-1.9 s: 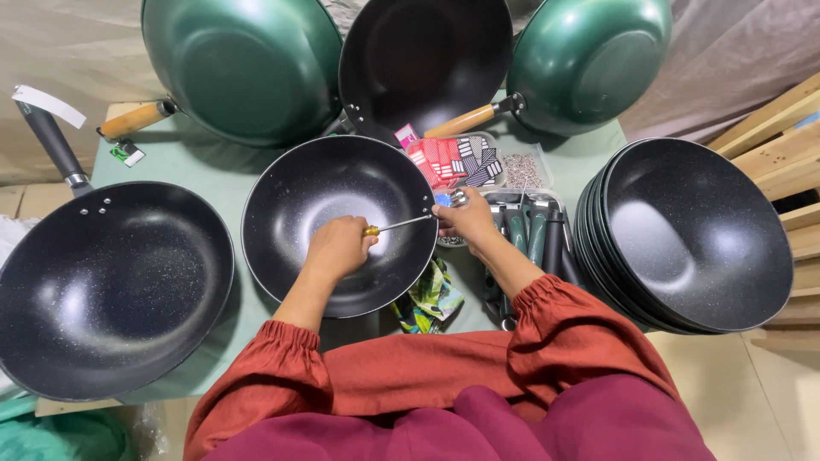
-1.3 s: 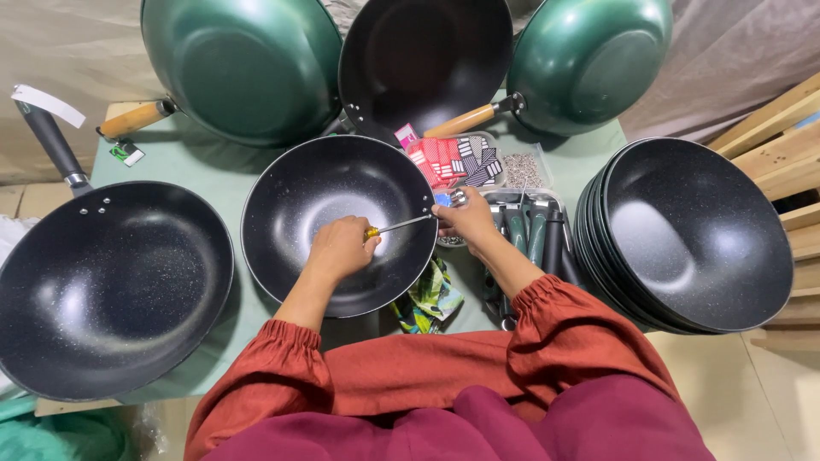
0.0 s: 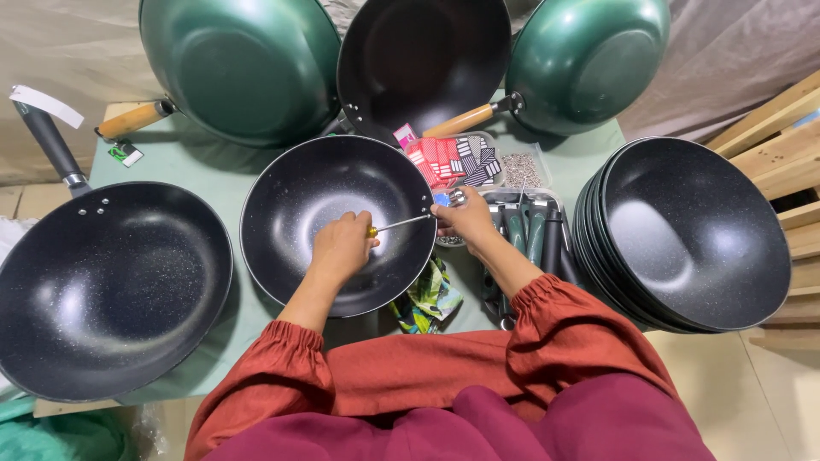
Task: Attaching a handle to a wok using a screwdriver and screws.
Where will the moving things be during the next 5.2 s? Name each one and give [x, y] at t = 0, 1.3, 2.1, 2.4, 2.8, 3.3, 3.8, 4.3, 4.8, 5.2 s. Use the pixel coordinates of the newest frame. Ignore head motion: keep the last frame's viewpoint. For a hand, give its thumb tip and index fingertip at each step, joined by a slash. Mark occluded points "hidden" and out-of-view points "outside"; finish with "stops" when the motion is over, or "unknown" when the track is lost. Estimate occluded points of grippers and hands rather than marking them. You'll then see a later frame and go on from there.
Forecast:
left hand: [374, 244]/[364, 230] [379, 239]/[377, 232] [384, 253]/[381, 238] [385, 242]/[384, 240] [388, 252]/[385, 238] [385, 249]/[386, 235] [384, 243]/[387, 235] [383, 240]/[389, 232] [379, 242]/[389, 226] [375, 244]/[374, 233]

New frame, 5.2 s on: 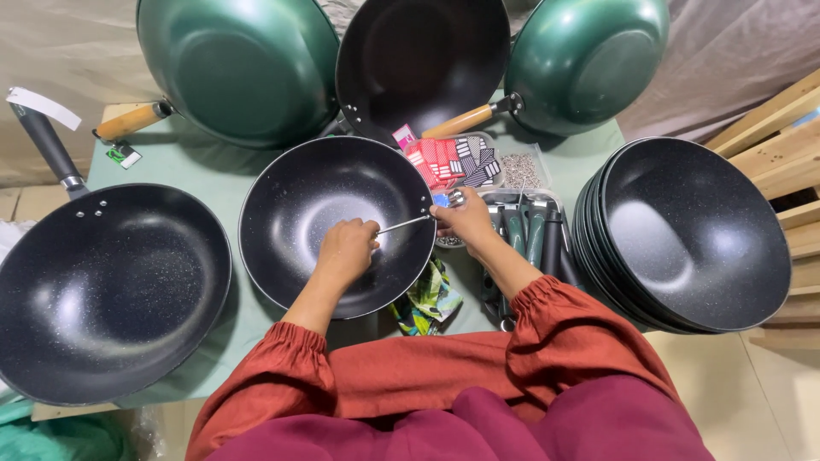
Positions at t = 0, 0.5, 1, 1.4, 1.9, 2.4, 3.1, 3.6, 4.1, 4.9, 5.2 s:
yellow-handled screwdriver: [387, 229] [385, 229] [384, 226] [383, 227] [382, 226] [381, 224] [384, 231] [389, 235] [396, 224] [467, 322] [468, 324]
left hand: [374, 245]/[373, 233] [365, 244]/[367, 223] [365, 238]/[366, 226] [364, 245]/[360, 228] [360, 243]/[360, 230] [360, 237]/[358, 227] [359, 238]/[360, 232] [375, 249]/[367, 239] [387, 243]/[385, 237] [478, 330]/[464, 326] [475, 321]/[460, 327]
right hand: [432, 208]/[449, 193] [433, 208]/[449, 194] [432, 208]/[450, 192] [432, 208]/[449, 193] [432, 208]/[449, 193] [432, 208]/[449, 193] [433, 207]/[450, 191] [438, 205]/[459, 181] [451, 209]/[468, 183] [461, 265]/[454, 253] [455, 276]/[451, 263]

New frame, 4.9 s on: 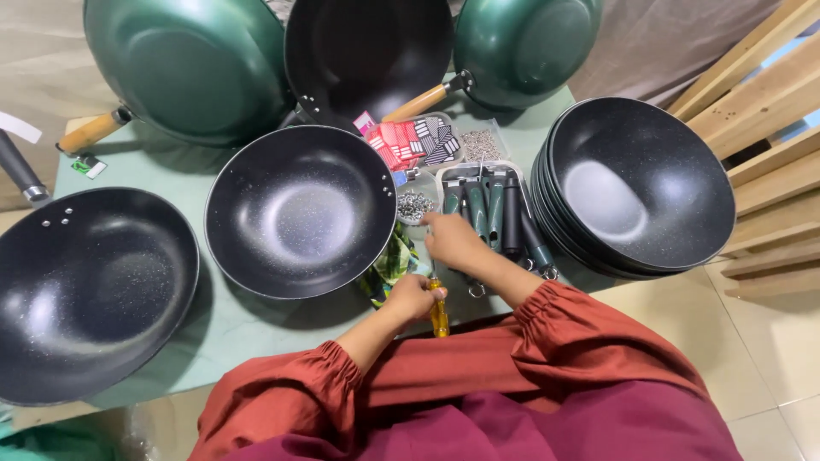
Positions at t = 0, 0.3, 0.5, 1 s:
left hand: [450, 299]/[439, 298] [449, 292]/[436, 300] [447, 287]/[435, 288] [437, 273]/[436, 271]

